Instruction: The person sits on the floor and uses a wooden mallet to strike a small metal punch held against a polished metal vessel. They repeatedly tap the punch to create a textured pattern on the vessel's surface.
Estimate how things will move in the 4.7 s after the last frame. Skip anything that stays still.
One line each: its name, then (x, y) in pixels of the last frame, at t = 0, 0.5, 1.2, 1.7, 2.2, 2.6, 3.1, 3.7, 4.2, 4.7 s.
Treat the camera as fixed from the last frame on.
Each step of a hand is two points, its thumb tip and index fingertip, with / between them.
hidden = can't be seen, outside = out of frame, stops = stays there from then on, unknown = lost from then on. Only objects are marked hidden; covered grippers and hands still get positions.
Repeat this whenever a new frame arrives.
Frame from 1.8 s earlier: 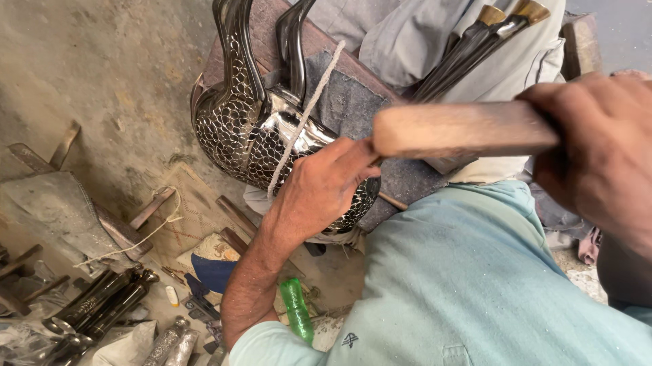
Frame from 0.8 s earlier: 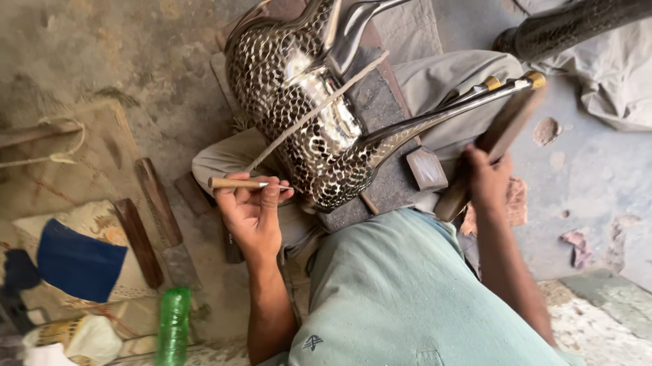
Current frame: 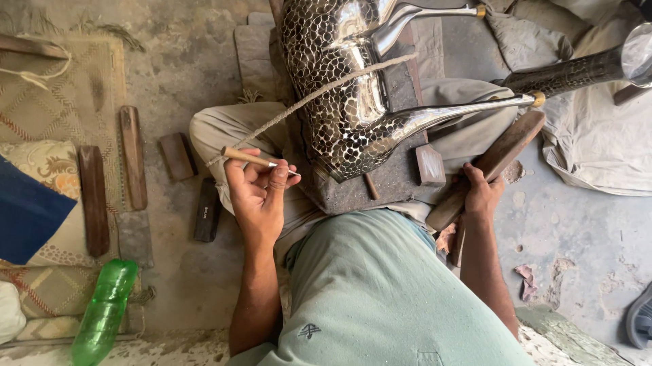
wooden mallet stick: (489, 168) (494, 150) (478, 73) (513, 105) (522, 122) (548, 89) (573, 81) (547, 63) (577, 81) (562, 88)
small wooden-handled metal punch: (258, 161) (273, 136) (308, 72) (309, 71) (423, 57) (459, 81) (451, 75) (452, 71) (447, 71) (444, 70)
patterned polished metal deer body: (334, 86) (334, 86) (340, 51) (338, 58) (355, 40) (351, 34) stops
left hand: (283, 165)/(258, 151) (297, 144)/(274, 128) (328, 63)/(304, 53) (332, 79)/(308, 62) (434, 72)/(430, 40) (463, 91)/(470, 71) (455, 89)/(460, 68) (456, 86)/(460, 65) (451, 86)/(457, 63) (449, 86)/(454, 63)
right hand: (467, 146)/(471, 147) (469, 134)/(477, 134) (455, 95)/(457, 74) (485, 107)/(492, 106) (496, 140)/(519, 117) (555, 110)/(574, 80) (562, 102)/(571, 69) (555, 88)/(559, 68) (550, 83)/(555, 74) (538, 102)/(541, 92)

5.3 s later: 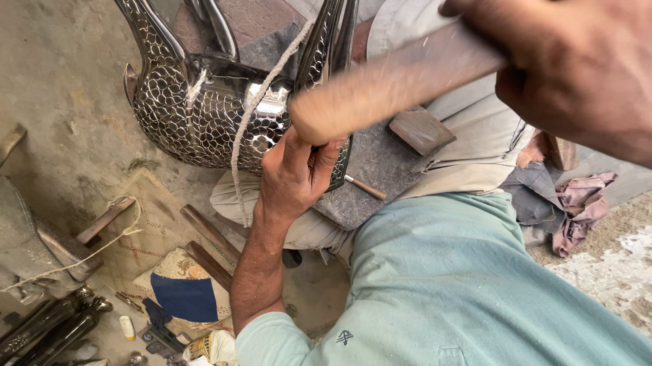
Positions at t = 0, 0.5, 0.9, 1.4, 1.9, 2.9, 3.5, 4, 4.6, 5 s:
wooden mallet stick: (443, 61) (435, 45) (428, 49) (433, 58) (447, 33) (539, 64) (518, 90) (491, 69) (494, 78) (491, 85)
small wooden-handled metal punch: (314, 150) (314, 138) (310, 138) (298, 137) (305, 136) (376, 128) (340, 131) (356, 140) (350, 143) (352, 137)
left hand: (340, 143)/(324, 121) (336, 144)/(317, 124) (334, 144)/(314, 123) (322, 141)/(304, 125) (325, 143)/(308, 122) (386, 142)/(378, 116) (363, 138)/(349, 119) (373, 149)/(362, 130) (368, 148)/(352, 112) (365, 150)/(349, 112)
right hand: (497, 59)/(472, 29) (501, 63)/(470, 34) (500, 72)/(459, 27) (500, 78)/(451, 13) (482, 73)/(428, 29) (512, 110)/(532, 71) (530, 95)/(530, 57) (531, 94)/(526, 45) (520, 87)/(514, 57) (514, 95)/(511, 59)

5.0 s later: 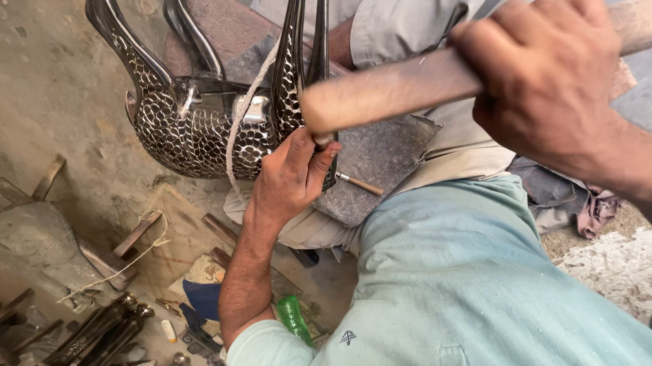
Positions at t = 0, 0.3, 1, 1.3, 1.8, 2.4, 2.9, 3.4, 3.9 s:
wooden mallet stick: (448, 74) (458, 93) (455, 101) (455, 121) (461, 102) (437, 105) (486, 59) (446, 103) (436, 84)
small wooden-handled metal punch: (322, 140) (314, 145) (342, 159) (336, 159) (326, 157) (323, 159) (321, 160) (289, 172) (309, 186)
left hand: (339, 151)/(313, 118) (336, 153)/(319, 135) (353, 165)/(345, 146) (349, 170)/(345, 151) (342, 165)/(327, 150) (338, 170)/(325, 146) (339, 165)/(323, 148) (316, 169)/(294, 152) (330, 184)/(310, 174)
right hand: (475, 81)/(462, 47) (490, 101)/(467, 66) (471, 112)/(464, 81) (476, 115)/(466, 95) (486, 105)/(478, 83) (463, 93)/(451, 76) (449, 96)/(445, 70) (469, 95)/(451, 71) (422, 138)/(418, 102)

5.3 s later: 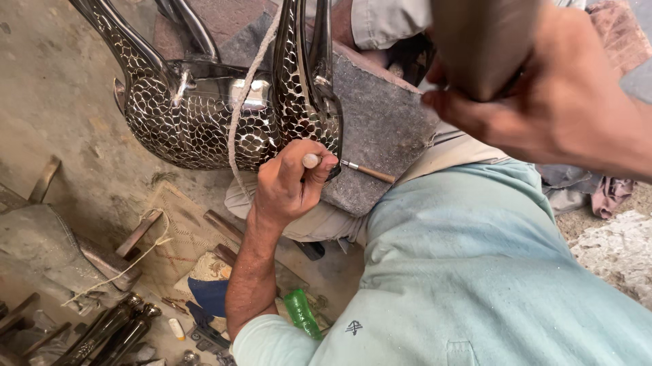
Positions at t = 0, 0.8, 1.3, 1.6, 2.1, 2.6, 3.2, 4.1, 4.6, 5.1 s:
wooden mallet stick: (484, 43) (462, 114) (470, 84) (488, 109) (481, 81) (452, 117) (449, 103) (433, 78) (414, 93) (432, 79)
small wooden-handled metal punch: (312, 162) (341, 172) (340, 165) (340, 165) (341, 165) (342, 169) (344, 168) (307, 175) (320, 173) (331, 171)
patterned polished metal deer body: (228, 122) (228, 122) (228, 122) (228, 122) (228, 122) (228, 122) (228, 122) (227, 122) (218, 132) (218, 132)
left hand: (334, 162)/(313, 149) (354, 162)/(341, 146) (355, 161)/(341, 149) (344, 164)/(341, 145) (353, 163)/(341, 149) (345, 166)/(345, 151) (351, 171)/(343, 154) (331, 171)/(311, 156) (342, 177)/(328, 158) (341, 177)/(325, 160)
right hand: (439, 114)/(444, 80) (503, 124)/(463, 74) (479, 119)/(480, 57) (479, 108)/(447, 97) (480, 114)/(489, 57) (491, 125)/(471, 73) (471, 116)/(456, 72) (463, 69)/(439, 53) (440, 76)/(421, 63) (414, 90)/(415, 68)

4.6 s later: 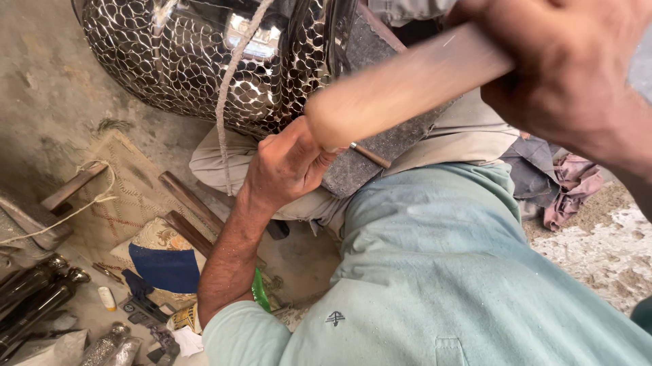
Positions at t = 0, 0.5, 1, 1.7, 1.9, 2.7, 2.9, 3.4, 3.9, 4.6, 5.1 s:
wooden mallet stick: (448, 66) (477, 51) (455, 46) (387, 74) (399, 39) (387, 91) (364, 53) (396, 93) outside (618, 15) outside
small wooden-handled metal punch: (320, 140) (331, 141) (267, 133) (285, 143) (290, 146) (292, 146) (292, 146) (230, 175) (171, 201) (257, 210) (250, 153)
left hand: (341, 150)/(334, 123) (340, 150)/(328, 127) (295, 129)/(272, 112) (316, 145)/(304, 132) (312, 146)/(291, 133) (316, 152)/(304, 138) (315, 147)/(295, 133) (317, 152)/(304, 132) (175, 194)/(162, 189) (280, 206)/(246, 195) (289, 147)/(247, 130)
right hand: (479, 53)/(467, 31) (452, 62)/(465, 33) (476, 50)/(469, 26) (453, 62)/(413, 13) (454, 58)/(426, 24) (454, 67)/(428, 41) (442, 71)/(410, 25) (447, 81)/(432, 48) (523, 27)/outside (542, 43)/(550, 33) (553, 14)/(564, 4)

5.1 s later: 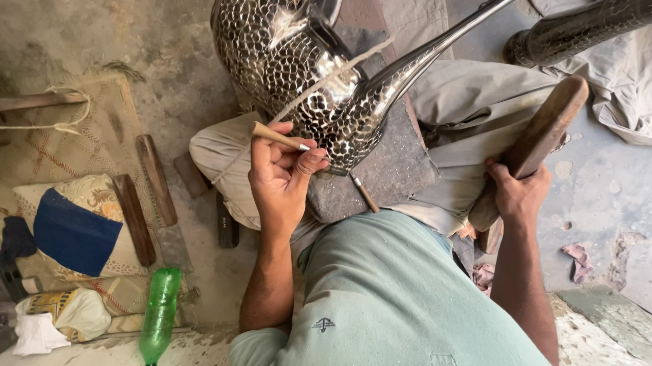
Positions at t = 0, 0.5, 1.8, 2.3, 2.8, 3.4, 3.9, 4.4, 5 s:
wooden mallet stick: (532, 149) (533, 102) outside outside outside outside outside outside (506, 26)
small wooden-handled metal punch: (287, 140) (401, 40) outside outside outside outside (378, 5) outside (378, 12)
patterned polished metal deer body: (304, 76) (298, 33) (295, 23) (289, 38) stops
left hand: (318, 149)/(292, 125) (398, 73)/(412, 24) (399, 22)/outside (397, 21)/outside (394, 16)/outside (391, 23)/outside (383, 30)/(379, 7) (382, 19)/outside (387, 31)/(385, 3)
right hand: (489, 152)/(495, 150) (488, 127)/(513, 113) outside outside outside outside outside outside (562, 52)/outside

